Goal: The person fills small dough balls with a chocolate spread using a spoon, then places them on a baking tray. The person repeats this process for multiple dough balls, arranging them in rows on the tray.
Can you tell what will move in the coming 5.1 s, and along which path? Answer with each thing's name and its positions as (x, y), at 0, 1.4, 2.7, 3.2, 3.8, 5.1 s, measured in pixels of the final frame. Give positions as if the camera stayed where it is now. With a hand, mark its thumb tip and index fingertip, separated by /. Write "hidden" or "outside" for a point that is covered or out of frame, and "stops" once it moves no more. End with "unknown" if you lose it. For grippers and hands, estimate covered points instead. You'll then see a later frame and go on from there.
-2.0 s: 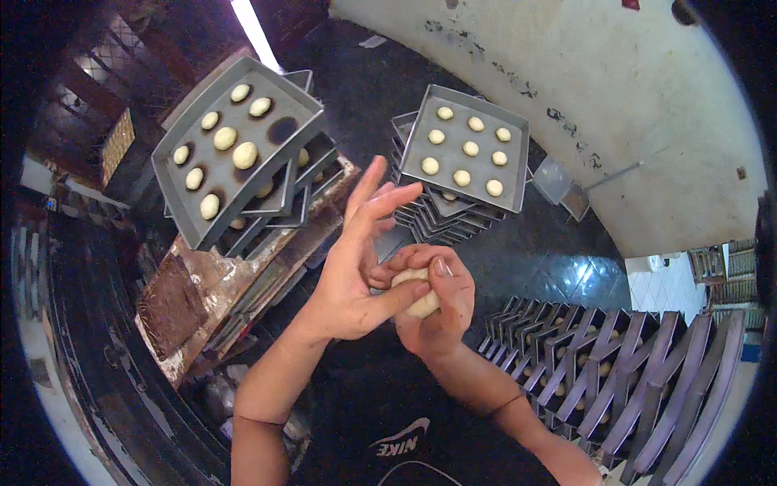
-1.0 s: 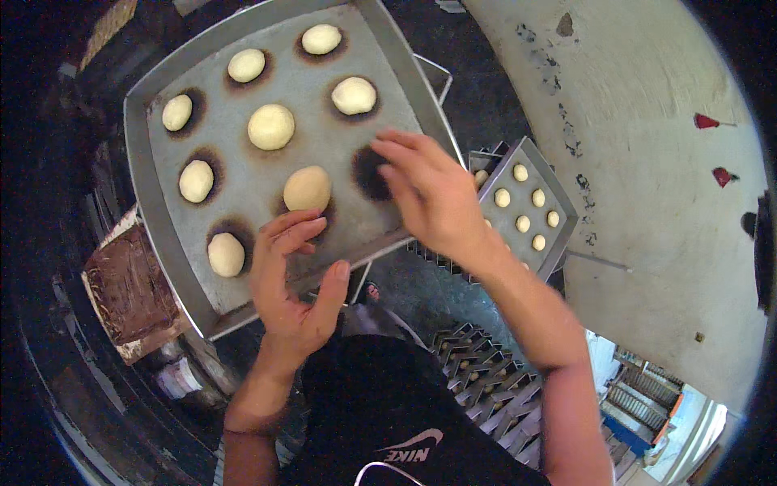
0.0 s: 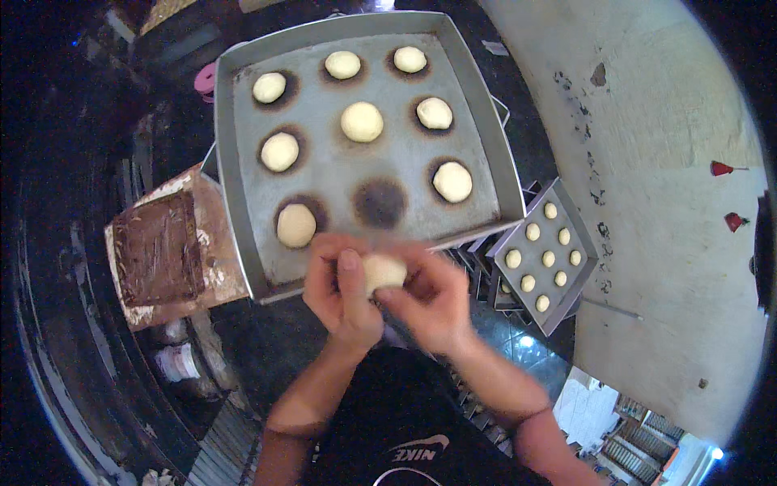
dough ball: (382, 275) (165, 355) (167, 353) (166, 363) (150, 356) (204, 367)
metal spoon: hidden (256, 261) (189, 281) (184, 294) (178, 291) (215, 261)
left hand: (347, 250)/(354, 248) (171, 354)/(154, 334) (175, 350)/(159, 335) (173, 362)/(158, 346) (158, 349)/(144, 341) (219, 353)/(197, 330)
right hand: (378, 290)/(381, 262) (265, 284)/(264, 264) (197, 280)/(193, 275) (193, 289)/(190, 288) (187, 291)/(185, 288) (212, 375)/(196, 361)

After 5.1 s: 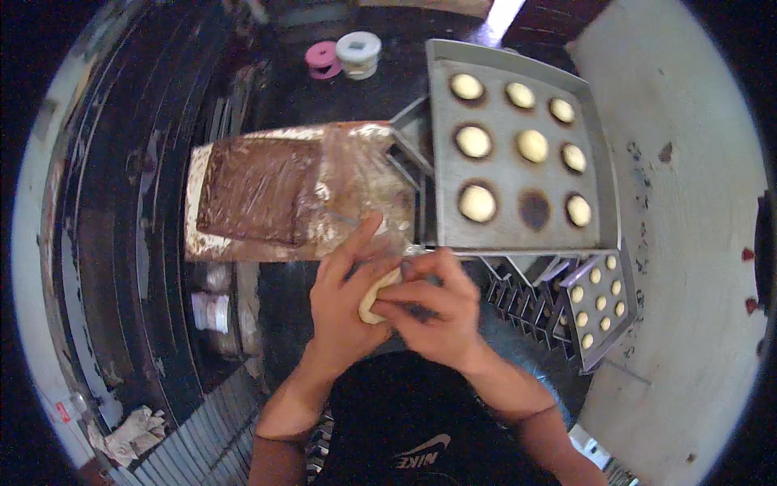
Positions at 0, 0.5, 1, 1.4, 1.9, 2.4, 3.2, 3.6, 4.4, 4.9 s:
dough ball: (378, 298) (423, 415) (417, 482) (537, 465) (641, 415) (633, 368) (535, 209) stops
dough ball: (532, 146) (532, 146) (532, 146) (532, 146) (532, 146) (532, 146) (532, 146) (532, 146) (517, 283) (413, 329)
left hand: (401, 287)/(393, 257) (452, 399)/(473, 386) (443, 476)/(464, 474) outside/(576, 455) (632, 428)/(650, 413) (640, 380)/(653, 328) (521, 237)/(512, 208) (518, 211)/(502, 209) (518, 261)/(513, 262) (434, 337)/(420, 312)
right hand: (380, 309)/(386, 286) (425, 427)/(442, 423) outside (536, 475)/(541, 430) (658, 409)/(659, 398) (654, 360)/(647, 356) (538, 220)/(518, 179) (553, 196)/(523, 164) (534, 290)/(532, 280) (427, 315)/(432, 308)

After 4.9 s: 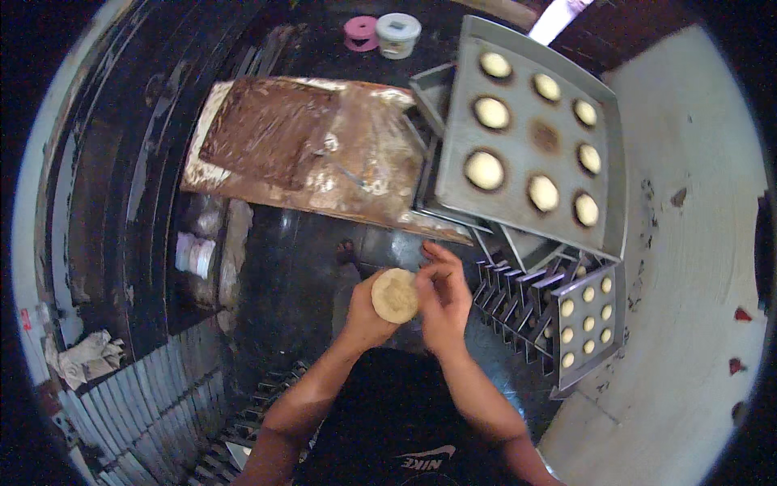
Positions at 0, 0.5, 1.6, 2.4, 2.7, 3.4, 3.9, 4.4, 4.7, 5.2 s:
dough ball: (396, 295) (242, 238) (194, 179) (341, 202) (443, 245) (447, 334) (572, 429) (583, 403) (592, 301) (580, 205)
metal spoon: (346, 175) (329, 173) (212, 168) (309, 164) (345, 164) stops
left hand: (417, 306)/(408, 276) (251, 238)/(243, 214) (201, 170)/(194, 157) (363, 218)/(362, 171) (462, 253)/(509, 206) (491, 368)/(520, 359) (550, 429)/(581, 418) (585, 416)/(622, 337) (580, 228)/(576, 186) (508, 164)/(516, 140)
right hand: (415, 278)/(422, 271) (328, 179)/(329, 169) (224, 164)/(219, 159) (338, 228)/(351, 210) (452, 252)/(495, 239) (410, 337)/(488, 299) (594, 440)/(608, 421) (603, 394)/(600, 384) (609, 290)/(598, 278) (533, 134)/(540, 108)

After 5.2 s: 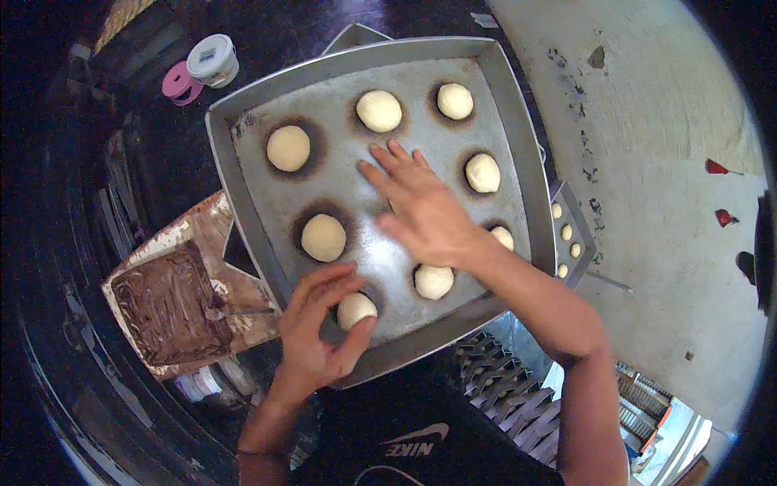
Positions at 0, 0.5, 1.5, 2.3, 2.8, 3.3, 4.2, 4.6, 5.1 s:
dough ball: (501, 238) (501, 238) (573, 323) (573, 280) (577, 285) stops
dough ball: (433, 281) (433, 281) (554, 323) (552, 282) (560, 289) stops
dough ball: (473, 307) (413, 201) (566, 294) (561, 252) (566, 261) stops
dough ball: hidden hidden (413, 280) (413, 280) (413, 280) (425, 281) (256, 423) (185, 402) (179, 407)
square metal baking tray: (382, 204) (392, 201) (557, 284) (546, 240) (559, 245) (565, 261) stops
metal spoon: (240, 313) (240, 313) (240, 313) (240, 313) (240, 313) (240, 313) (242, 320) (174, 348) (164, 343)
left hand: (364, 319)/(357, 282) (325, 332)/(283, 306) (514, 330)/(509, 319) (508, 306)/(494, 296) (474, 327)/(459, 306) (369, 355)/(361, 342) (269, 417)/(239, 414) (192, 401)/(174, 392) (183, 401)/(168, 396)
right hand: (381, 212)/(373, 160) (525, 165)/(538, 143) (581, 325)/(584, 322) (582, 278)/(587, 276) (549, 305)/(559, 300) (428, 284)/(436, 262) (265, 322)/(261, 309) (191, 349)/(182, 343) (174, 341)/(169, 338)

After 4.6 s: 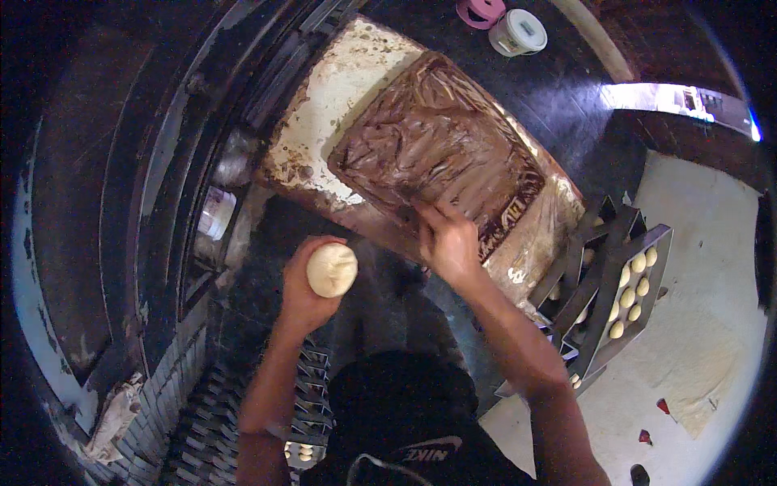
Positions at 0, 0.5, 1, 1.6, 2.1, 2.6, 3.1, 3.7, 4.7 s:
dough ball: (331, 270) (309, 266) (357, 247) (561, 353) (613, 428) (575, 445) outside (547, 478) hidden
metal spoon: (415, 205) (385, 178) (418, 251) (509, 254) stops
left hand: (347, 279)/(337, 243) (331, 266)/(315, 238) (399, 271)/(375, 217) (563, 368)/(578, 343) (602, 424)/(631, 420) (578, 455)/(579, 448) outside (537, 482)/(548, 482) (596, 357)/(607, 345)
right hand: (430, 230)/(421, 210) (397, 191)/(393, 180) (452, 250)/(454, 249) (569, 367)/(576, 356) (616, 436)/(622, 434) (577, 456)/(584, 439) outside/(584, 482) (556, 480)/(561, 474) (599, 341)/(605, 333)

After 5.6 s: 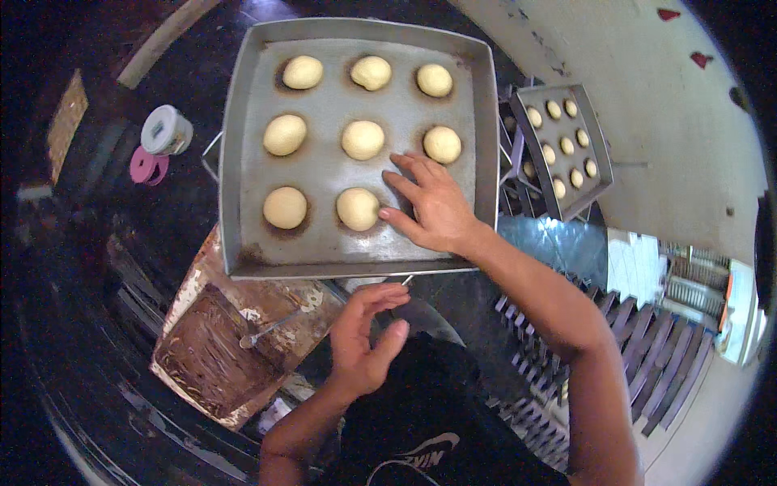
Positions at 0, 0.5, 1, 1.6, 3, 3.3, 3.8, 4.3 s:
dough ball: (358, 209) (402, 362) (324, 399) (267, 435) (283, 437) (339, 439) outside outside
metal spoon: (272, 328) (272, 328) (275, 330) (227, 392) (265, 332) stops
left hand: (401, 318)/(388, 276) (367, 361)/(369, 353) (336, 398)/(305, 397) (270, 435)/(248, 432) (291, 437)/(264, 436) (355, 433)/(318, 426) (392, 482)/outside outside
right hand: (380, 217)/(386, 167) (387, 360)/(387, 346) (308, 330)/(301, 313) (238, 383)/(231, 382) (290, 423)/(273, 406) (356, 449)/(344, 457) outside outside

